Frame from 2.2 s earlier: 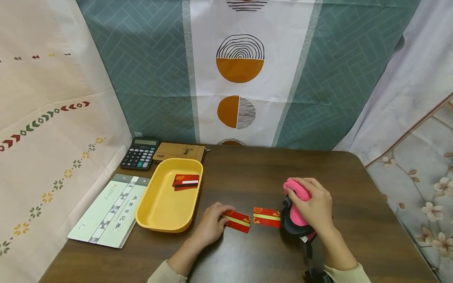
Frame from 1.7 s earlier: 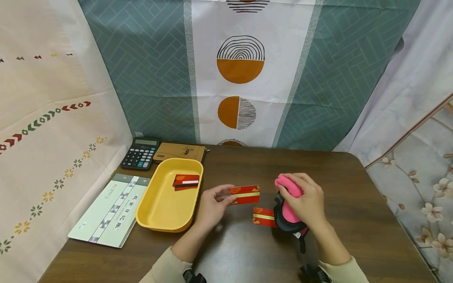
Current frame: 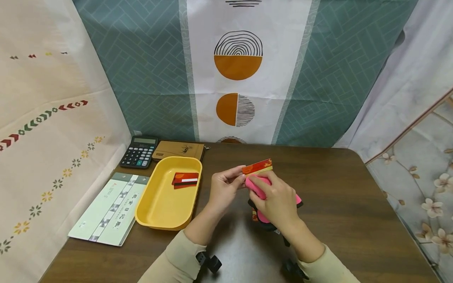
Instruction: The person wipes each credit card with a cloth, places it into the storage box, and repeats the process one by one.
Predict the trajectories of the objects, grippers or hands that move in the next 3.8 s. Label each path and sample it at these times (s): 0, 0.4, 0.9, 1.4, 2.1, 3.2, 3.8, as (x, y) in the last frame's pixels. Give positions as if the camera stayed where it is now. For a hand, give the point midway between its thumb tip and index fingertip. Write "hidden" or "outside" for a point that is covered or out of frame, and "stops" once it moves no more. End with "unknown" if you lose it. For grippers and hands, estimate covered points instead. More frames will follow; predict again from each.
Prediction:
red credit card: (257, 169) (252, 179) (254, 177) (255, 175) (248, 183) (247, 178) (250, 181)
pink and black cloth: (263, 200) (273, 204) (262, 200) (259, 204) (280, 196) (275, 197) (267, 197)
left hand: (244, 172) (239, 177) (247, 182) (242, 178) (233, 177) (234, 179) (245, 181)
right hand: (249, 184) (259, 183) (250, 181) (247, 189) (268, 173) (267, 175) (256, 179)

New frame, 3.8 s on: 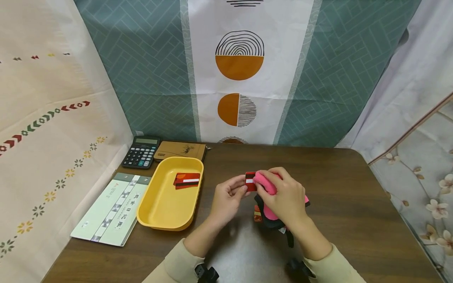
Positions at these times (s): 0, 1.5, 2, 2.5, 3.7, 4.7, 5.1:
red credit card: (252, 182) (258, 172) (254, 182) (250, 181) (193, 164) (185, 174) (185, 176)
pink and black cloth: (269, 198) (262, 202) (276, 195) (274, 195) (283, 198) stops
left hand: (246, 182) (244, 179) (243, 185) (237, 183) (177, 164) (170, 173) (171, 175)
right hand: (258, 179) (251, 186) (263, 176) (263, 175) (274, 176) (271, 178) (270, 179)

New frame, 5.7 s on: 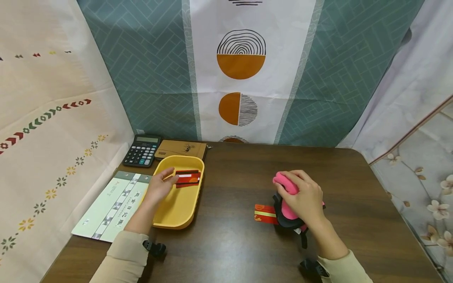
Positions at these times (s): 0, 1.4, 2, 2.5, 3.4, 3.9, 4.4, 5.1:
red credit card: (266, 214) (266, 214) (268, 216) (268, 219) (255, 205) (253, 182) (258, 178) (265, 171)
pink and black cloth: (287, 200) (293, 200) (296, 201) (294, 201) (290, 202) (277, 202) (267, 199) (269, 199)
left hand: (173, 172) (253, 199) (261, 218) (262, 220) (247, 203) (243, 183) (252, 183) (254, 179)
right hand: (277, 180) (286, 178) (288, 179) (285, 179) (279, 182) (264, 183) (255, 183) (255, 184)

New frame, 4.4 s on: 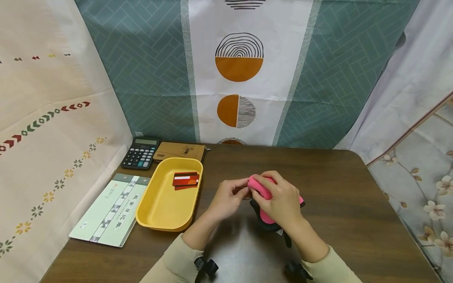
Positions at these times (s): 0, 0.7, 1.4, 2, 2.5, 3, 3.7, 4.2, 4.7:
red credit card: (256, 179) (262, 172) (254, 180) (252, 183) (251, 183) (254, 181) (250, 175) (247, 178) (250, 179)
pink and black cloth: (265, 200) (267, 200) (279, 200) (272, 196) (270, 196) (275, 204) (287, 199) (277, 204) (274, 199)
left hand: (251, 184) (252, 180) (244, 180) (244, 183) (246, 183) (243, 182) (236, 178) stops
right hand: (253, 184) (253, 186) (265, 180) (259, 176) (258, 179) (265, 184) (281, 176) (267, 183) (262, 179)

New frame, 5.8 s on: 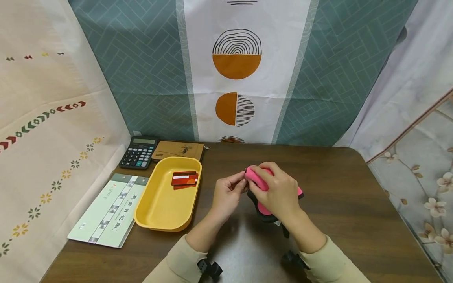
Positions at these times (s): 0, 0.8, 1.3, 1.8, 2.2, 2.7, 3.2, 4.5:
red credit card: (247, 171) (258, 167) (249, 176) (248, 173) (242, 176) (239, 178) (219, 173) (185, 176)
pink and black cloth: (263, 193) (262, 195) (275, 193) (265, 193) (260, 189) (257, 192) (269, 193) (275, 199)
left hand: (245, 176) (245, 174) (237, 178) (239, 178) (236, 178) (230, 179) (204, 172) (170, 176)
right hand: (252, 174) (247, 182) (261, 175) (253, 175) (248, 169) (247, 171) (260, 172) (262, 179)

